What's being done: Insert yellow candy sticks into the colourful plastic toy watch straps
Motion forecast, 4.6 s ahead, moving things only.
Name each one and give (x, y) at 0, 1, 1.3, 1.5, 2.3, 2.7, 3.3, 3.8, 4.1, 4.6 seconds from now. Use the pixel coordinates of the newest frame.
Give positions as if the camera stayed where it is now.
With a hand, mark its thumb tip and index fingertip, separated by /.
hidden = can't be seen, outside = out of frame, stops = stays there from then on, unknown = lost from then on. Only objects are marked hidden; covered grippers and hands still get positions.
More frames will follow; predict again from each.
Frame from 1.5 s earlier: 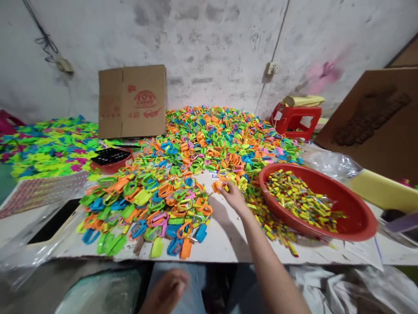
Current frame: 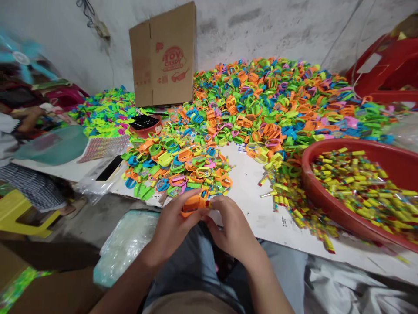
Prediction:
orange toy watch strap: (195, 203) (181, 151) (185, 154) stops
yellow toy watch strap: hidden hidden hidden hidden (271, 146) (260, 169) (242, 175) (236, 183) (228, 188) (215, 202)
orange toy watch strap: hidden hidden hidden hidden (258, 158) (250, 182) (262, 171) (252, 167) stops
yellow candy stick: hidden hidden hidden (273, 190) (276, 180) (267, 187) (280, 184) (250, 189) (246, 191) (230, 209)
left hand: (203, 207)/(201, 191) (189, 143)/(182, 129) (232, 166)/(232, 161) (247, 165)/(246, 161) (272, 146)/(265, 146) (262, 166)/(252, 168) (241, 169)/(234, 164) (247, 188)/(233, 176) (239, 196)/(227, 181) (229, 213)/(221, 188)
right hand: (209, 213)/(208, 209) (270, 197)/(270, 197) (265, 198)/(267, 201) (271, 193)/(271, 192) (278, 182)/(273, 174) (261, 181)/(260, 176) (276, 181)/(279, 174) (254, 190)/(250, 187) (249, 192)/(246, 192) (224, 209)/(227, 209)

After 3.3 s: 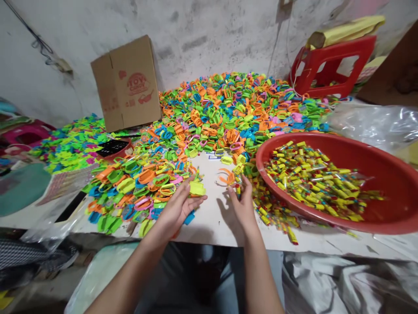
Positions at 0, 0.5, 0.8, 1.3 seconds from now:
yellow toy watch strap: (197, 188) (186, 200) (179, 206) (168, 225)
orange toy watch strap: (226, 178) (216, 176) stops
yellow candy stick: (238, 189) (202, 203) (197, 206) (186, 228)
left hand: (191, 184)/(192, 179) (193, 204)/(187, 193) (189, 213)/(180, 199) (179, 234)/(177, 207)
right hand: (231, 187)/(237, 179) (205, 203)/(203, 201) (199, 207)/(198, 207) (177, 230)/(186, 228)

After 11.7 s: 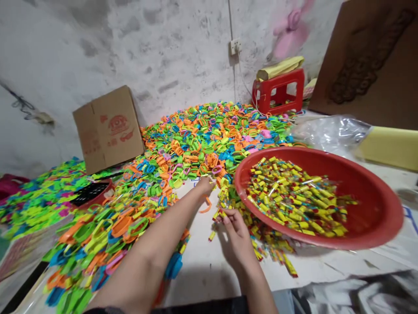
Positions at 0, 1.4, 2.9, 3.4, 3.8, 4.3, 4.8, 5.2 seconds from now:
yellow toy watch strap: (214, 181) (156, 257) (134, 290) (143, 305) (145, 312) (138, 297) (119, 264) (99, 213)
yellow candy stick: (222, 214) (171, 256) hidden hidden hidden (148, 289) hidden hidden
left hand: (218, 180)/(215, 178) (157, 269)/(161, 266) (130, 309)/(131, 308) (144, 311)/outside outside (137, 300)/outside (126, 260)/(122, 272) (107, 211)/(97, 220)
right hand: (225, 215)/(222, 214) (175, 259)/(169, 253) unknown

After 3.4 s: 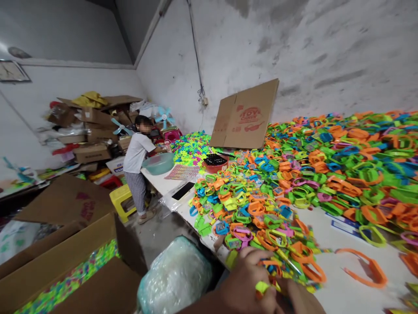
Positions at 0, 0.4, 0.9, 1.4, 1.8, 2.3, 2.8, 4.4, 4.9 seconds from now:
yellow toy watch strap: (263, 287) (262, 294) (274, 282) (265, 237) (255, 182) (283, 261) (277, 293) hidden hidden
left hand: (276, 301)/(270, 299) outside/(269, 309) (281, 289)/(281, 302) (280, 243)/(268, 248) (263, 185)/(252, 187) (290, 271)/(279, 271) (289, 313)/(277, 304) unknown

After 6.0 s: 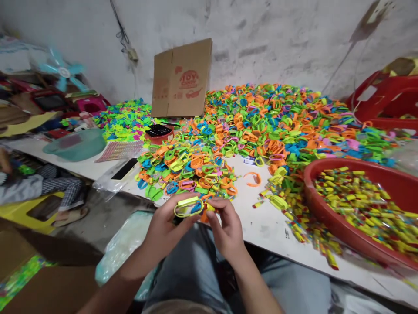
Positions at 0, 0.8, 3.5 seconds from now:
yellow toy watch strap: (188, 207) (197, 208) (244, 209)
left hand: (196, 216)/(195, 199) (205, 208)/(198, 210) (258, 218)/(252, 202)
right hand: (209, 212)/(207, 207) (209, 213)/(209, 216) unknown

